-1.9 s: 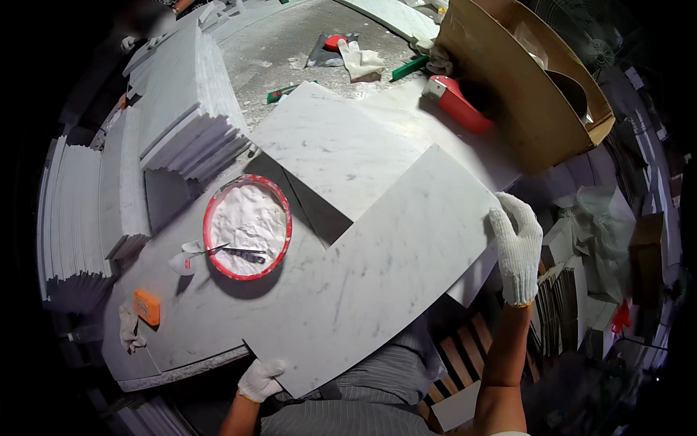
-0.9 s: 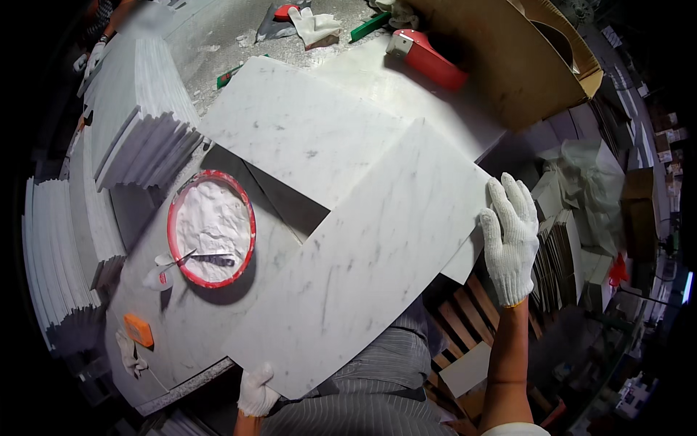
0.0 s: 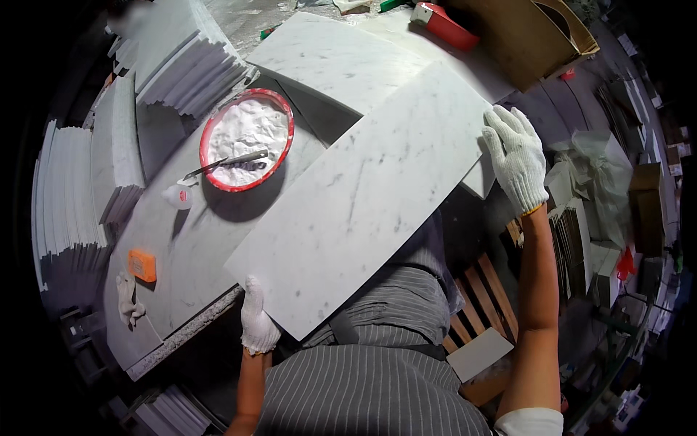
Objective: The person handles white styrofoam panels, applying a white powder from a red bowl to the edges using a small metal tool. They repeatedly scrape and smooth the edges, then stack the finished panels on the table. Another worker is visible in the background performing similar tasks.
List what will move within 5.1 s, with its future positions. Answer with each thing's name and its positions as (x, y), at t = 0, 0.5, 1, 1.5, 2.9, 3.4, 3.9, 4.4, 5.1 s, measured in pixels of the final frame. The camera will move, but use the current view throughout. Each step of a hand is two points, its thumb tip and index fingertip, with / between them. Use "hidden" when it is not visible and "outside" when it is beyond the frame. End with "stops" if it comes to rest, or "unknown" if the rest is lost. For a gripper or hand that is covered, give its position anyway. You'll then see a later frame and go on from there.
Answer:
white marble-patterned rectangular panel: (370, 196) (351, 212) (359, 216) (358, 216) (377, 183) (367, 170) (367, 162) (364, 163) (359, 171)
left hand: (247, 281)/(272, 259) (234, 276)/(270, 249) (209, 286)/(259, 250) (176, 293)/(246, 240) (251, 273)/(271, 256) (259, 256)/(287, 252) (286, 226)/(308, 225) (286, 228)/(305, 225) (265, 251)/(283, 241)
right hand: (488, 130)/(492, 115) (440, 78)/(440, 64) (470, 90)/(467, 76) (472, 92)/(470, 81) (384, 204)/(376, 213) (375, 200)/(363, 202) (367, 191)/(348, 185) (366, 191)/(350, 179) (372, 198)/(356, 189)

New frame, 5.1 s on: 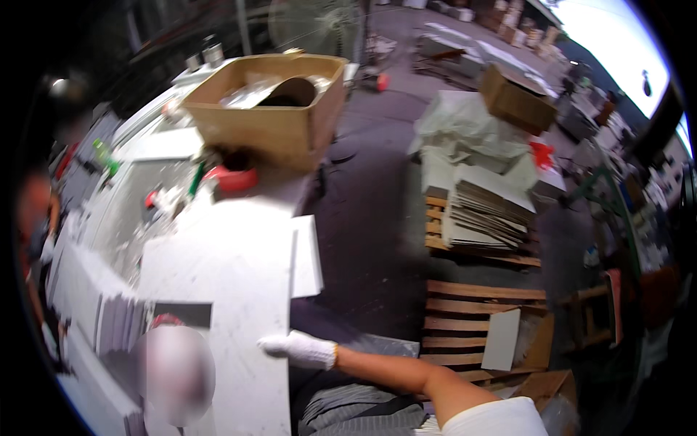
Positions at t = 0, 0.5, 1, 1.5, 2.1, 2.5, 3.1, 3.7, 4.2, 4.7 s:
white marble-patterned rectangular panel: (251, 327) (260, 333) (262, 333) (265, 336) (268, 336) (255, 340) (257, 338) (270, 330) (263, 335) (260, 342)
left hand: (241, 412)/(250, 400) (249, 432)/(255, 415) (249, 430)/(255, 414) (261, 435)/(261, 417) (263, 433)/(262, 416) (261, 430)/(261, 414) (259, 433)/(260, 416) (262, 430)/(263, 414) (256, 429)/(256, 413) (258, 431)/(256, 414)
right hand: (262, 343)/(253, 342) (298, 357)/(266, 347) (300, 353)/(272, 345) (287, 328)/(286, 335) (305, 353)/(318, 364) (294, 256)/(287, 224) (267, 247)/(260, 224) (305, 337)/(294, 335) (271, 347)/(268, 348) (291, 356)/(272, 353)

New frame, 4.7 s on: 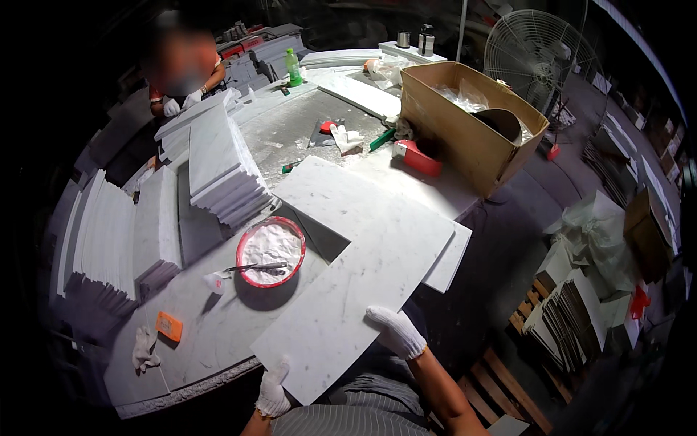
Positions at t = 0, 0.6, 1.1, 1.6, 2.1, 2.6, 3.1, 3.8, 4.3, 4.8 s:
white marble-patterned rectangular panel: (357, 296) (256, 216) (167, 173) (178, 155) (184, 145) (192, 150) (196, 151) (199, 134) (212, 126) (212, 126)
left hand: (285, 360)/(293, 346) (214, 321)/(220, 298) (144, 255)/(156, 231) (153, 207)/(167, 194) (153, 188)/(164, 181) (151, 189)/(158, 189) (153, 189)/(154, 193) (202, 133)/(208, 127) (232, 109)/(235, 102) (283, 150)/(303, 151)
right hand: (371, 324)/(361, 312) (302, 240)/(289, 215) (208, 157)/(203, 168) (245, 153)/(241, 163) (350, 175)/(342, 183) (394, 219)/(390, 218) (397, 223)/(394, 220) (386, 232)/(383, 228) (380, 248)/(380, 243) (376, 239)/(372, 231)

